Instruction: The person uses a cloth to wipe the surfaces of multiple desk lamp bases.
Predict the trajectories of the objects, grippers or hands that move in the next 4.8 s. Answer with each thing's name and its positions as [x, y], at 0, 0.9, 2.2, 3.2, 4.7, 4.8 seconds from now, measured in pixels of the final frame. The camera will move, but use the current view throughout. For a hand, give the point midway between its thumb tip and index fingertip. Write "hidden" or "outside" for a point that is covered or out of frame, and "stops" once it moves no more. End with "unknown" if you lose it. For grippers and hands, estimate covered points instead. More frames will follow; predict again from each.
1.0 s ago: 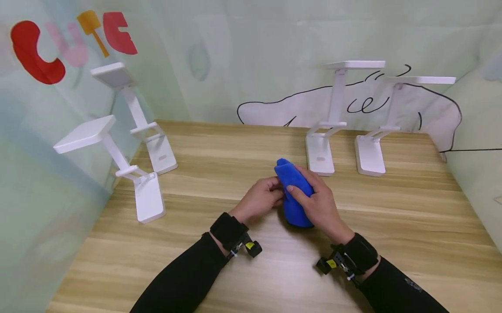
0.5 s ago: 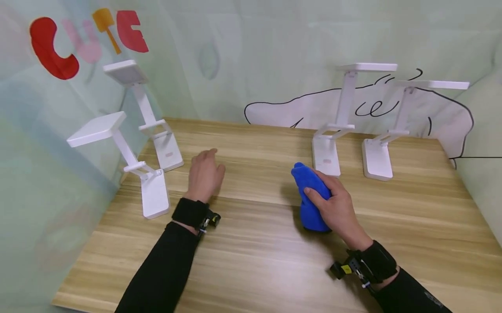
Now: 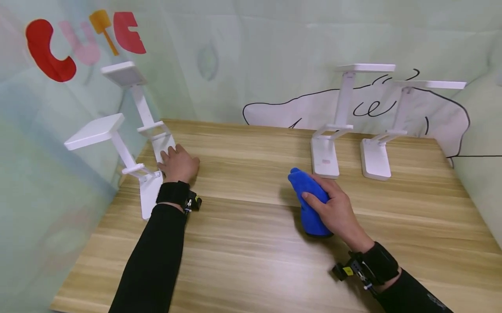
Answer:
blue cloth: [309, 203] [310, 204] [314, 203] [318, 200] stops
white folding desk lamp: [147, 121] [151, 121] [181, 120] [215, 124] [252, 139] [256, 142]
left hand: [193, 151] [194, 154] [217, 159] [242, 168] [262, 180] [265, 184]
right hand: [312, 183] [312, 184] [317, 182] [321, 181] stops

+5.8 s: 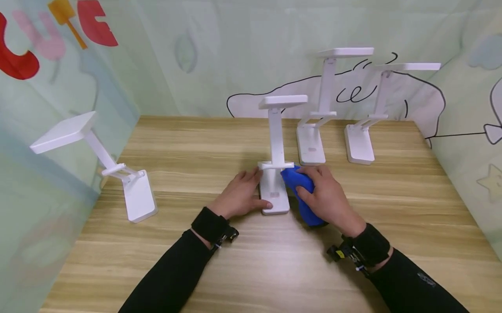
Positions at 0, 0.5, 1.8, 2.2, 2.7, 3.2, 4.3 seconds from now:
blue cloth: [300, 190] [282, 183] [279, 180] [283, 188] [277, 184] [282, 190] [282, 184]
right hand: [303, 179] [277, 180] [282, 179] [284, 189] [280, 186] [286, 189] [284, 182]

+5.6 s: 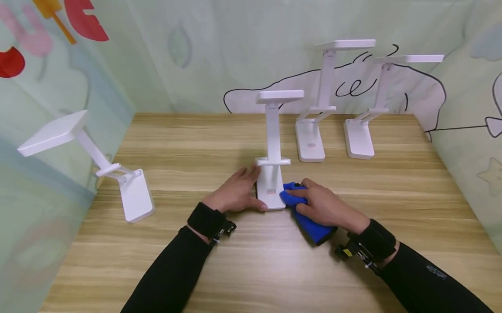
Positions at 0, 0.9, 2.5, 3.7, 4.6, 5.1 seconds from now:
blue cloth: [303, 214] [288, 210] [282, 190] hidden [292, 198] [290, 188]
right hand: [297, 197] [285, 208] [286, 192] unknown

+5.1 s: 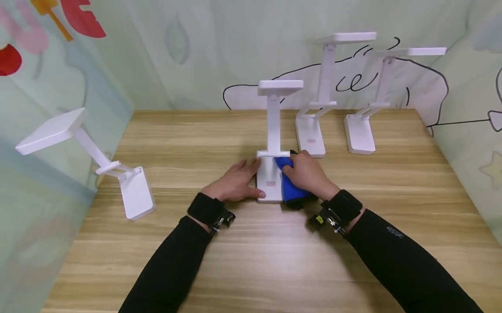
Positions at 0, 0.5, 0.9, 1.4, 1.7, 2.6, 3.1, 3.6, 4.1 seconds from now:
blue cloth: [290, 184] [307, 216] [315, 220] [303, 197] [294, 196] [247, 178] [267, 178] [259, 167] [263, 168]
right hand: [293, 168] [296, 196] [303, 200] [301, 175] [298, 173] [293, 184] [284, 192] stops

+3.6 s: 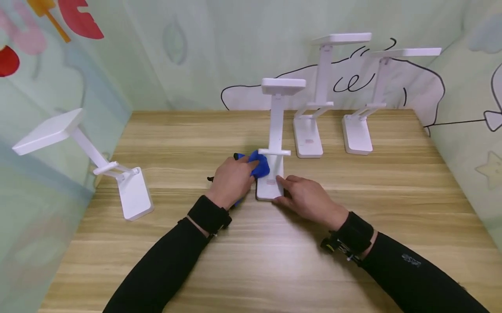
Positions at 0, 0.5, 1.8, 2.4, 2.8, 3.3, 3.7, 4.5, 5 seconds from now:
blue cloth: [256, 167] [261, 168] [243, 182] [255, 174] [259, 196] [260, 193] [250, 189] [256, 196] [256, 189]
left hand: [265, 172] [269, 166] [258, 171] [266, 170] [269, 204] [269, 205] [262, 192] [271, 193] [267, 164]
right hand: [281, 189] [281, 189] [282, 186] [285, 184] [285, 184] [284, 185] [285, 185] [285, 185] [286, 179]

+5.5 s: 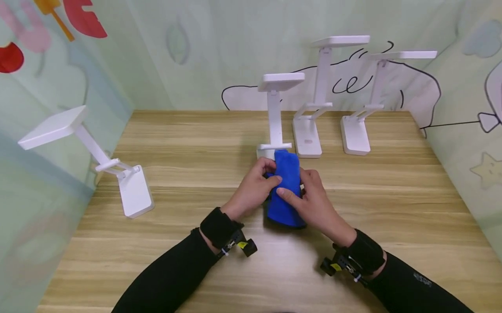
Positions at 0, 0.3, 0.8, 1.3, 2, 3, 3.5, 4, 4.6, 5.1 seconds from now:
blue cloth: [286, 188] [298, 188] [311, 189] [304, 188] [302, 188] [301, 189] [301, 189] [299, 186] [298, 186] [295, 184]
white folding desk lamp: [275, 136] [275, 136] [275, 137] [273, 130] [272, 106] [273, 98] stops
left hand: [285, 173] [289, 177] [277, 183] [276, 176] [273, 154] [274, 146] [272, 144] [243, 139] [189, 152] [165, 166]
right hand: [289, 176] [304, 176] [321, 184] [316, 186] [312, 187] [311, 186] [311, 186] [310, 185] [308, 183] [305, 182]

